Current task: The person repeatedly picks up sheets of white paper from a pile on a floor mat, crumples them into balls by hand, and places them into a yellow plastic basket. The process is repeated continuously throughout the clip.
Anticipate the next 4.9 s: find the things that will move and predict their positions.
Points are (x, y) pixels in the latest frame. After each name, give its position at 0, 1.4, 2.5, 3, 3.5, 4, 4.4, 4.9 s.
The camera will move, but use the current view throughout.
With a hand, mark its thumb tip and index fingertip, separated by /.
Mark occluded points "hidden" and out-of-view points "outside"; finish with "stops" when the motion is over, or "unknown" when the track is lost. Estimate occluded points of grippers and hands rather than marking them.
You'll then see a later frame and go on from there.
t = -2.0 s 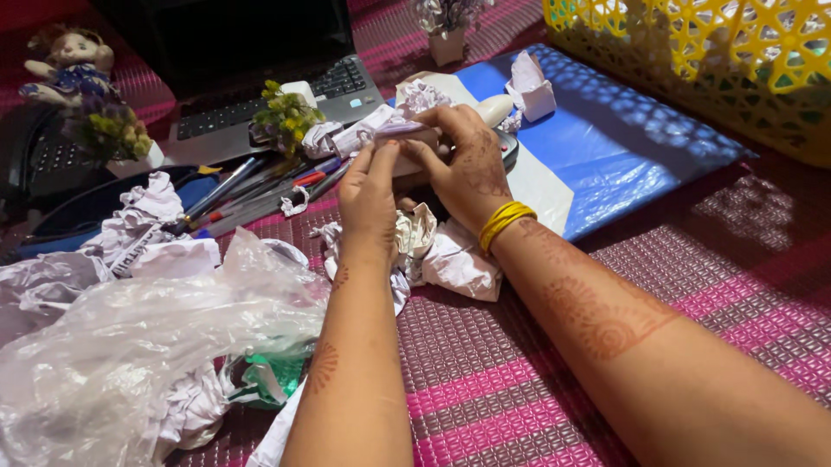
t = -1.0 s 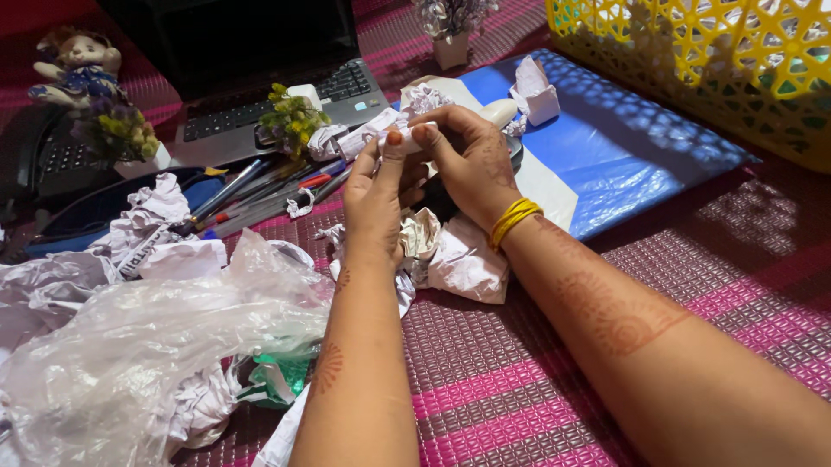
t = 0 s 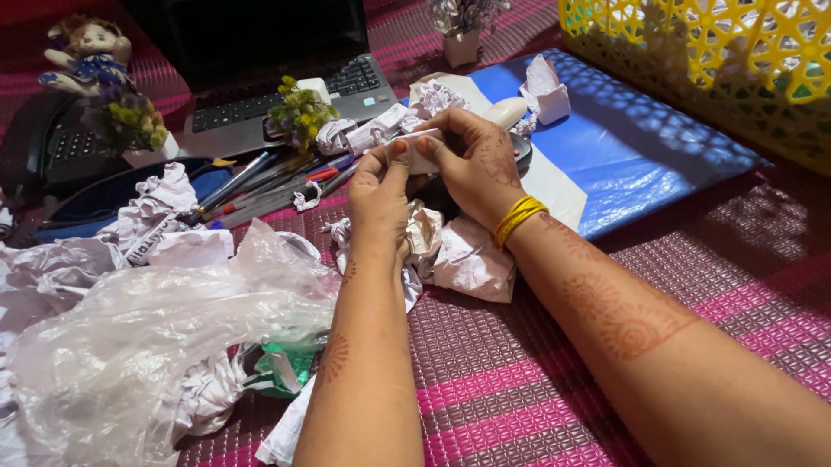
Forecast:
crumpled white paper wad: (473, 262) (473, 262) (421, 164) (514, 56) hidden hidden hidden hidden
crumpled cream paper ball: (423, 232) hidden (338, 143) (324, 136) (345, 106) (420, 91) (493, 76) outside
left hand: (400, 144)/(408, 148) (509, 274)/(449, 209) (369, 159)/(343, 154) (348, 142)/(323, 110) (376, 91)/(353, 99) (471, 55)/(463, 108) outside/(506, 42) outside
right hand: (419, 142)/(419, 135) outside (447, 182)/(422, 133) (479, 46)/(478, 66) outside outside (588, 16)/outside (573, 15)/outside

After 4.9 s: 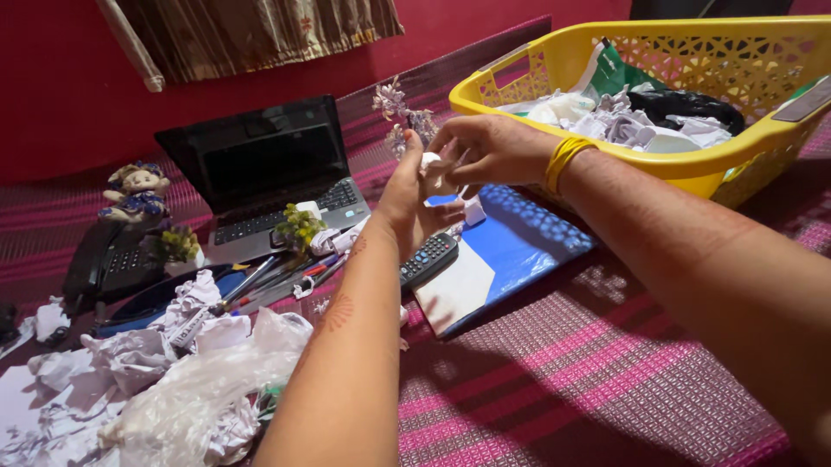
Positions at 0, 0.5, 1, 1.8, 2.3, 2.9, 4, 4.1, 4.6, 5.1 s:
crumpled cream paper ball: (435, 174) (553, 45) hidden hidden hidden hidden hidden hidden hidden hidden
ragged crumpled white paper: (390, 320) (390, 320) (390, 320) (368, 310) (363, 279) hidden (355, 285) (351, 269) (394, 221) (556, 62)
creased folded white paper: (350, 340) (350, 340) (350, 340) (350, 340) (339, 334) (382, 312) (391, 324) stops
left hand: (408, 131)/(459, 149) (407, 153)/(410, 177) (365, 245)/(364, 244) (375, 341)/(357, 320) (365, 273)/(357, 257) (336, 275)/(327, 292) (347, 292)/(346, 287) (354, 272)/(352, 268) (402, 215)/(377, 185) (392, 255)/(370, 247)
right hand: (447, 183)/(428, 156) (557, 79)/(552, 21) (474, 156)/(466, 154) (399, 335)/(397, 320) (358, 303)/(353, 292) (386, 283)/(408, 276) (354, 299)/(360, 296) (354, 259)/(358, 271) (395, 190)/(383, 204) (548, 46)/(583, 41)

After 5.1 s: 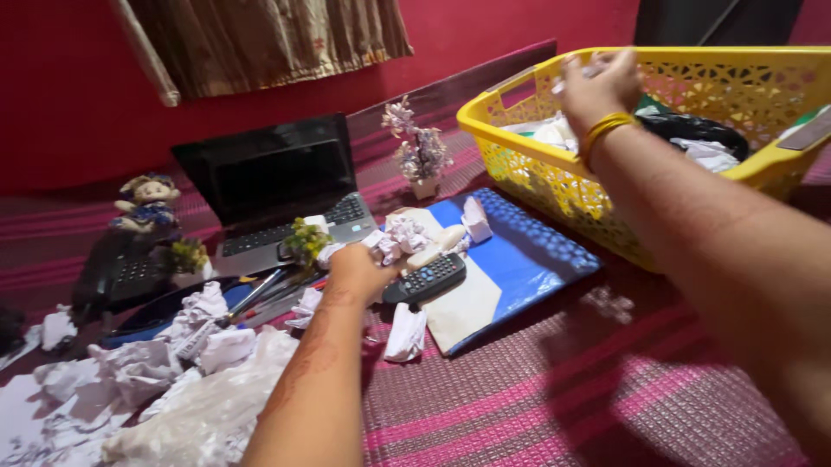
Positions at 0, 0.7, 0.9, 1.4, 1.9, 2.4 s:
creased folded white paper: (405, 333) (414, 272) (413, 206) (558, 82) hidden hidden
left hand: (403, 269)/(381, 260) (406, 278)/(397, 277) (405, 210)/(402, 217) (431, 193)/(430, 204) (391, 227)/(392, 236) (362, 306)/(353, 296)
right hand: (562, 64)/(598, 60) (533, 153)/(519, 139) (441, 188)/(436, 165) (537, 102)/(553, 92) (512, 144)/(504, 137) (397, 263)/(392, 260)

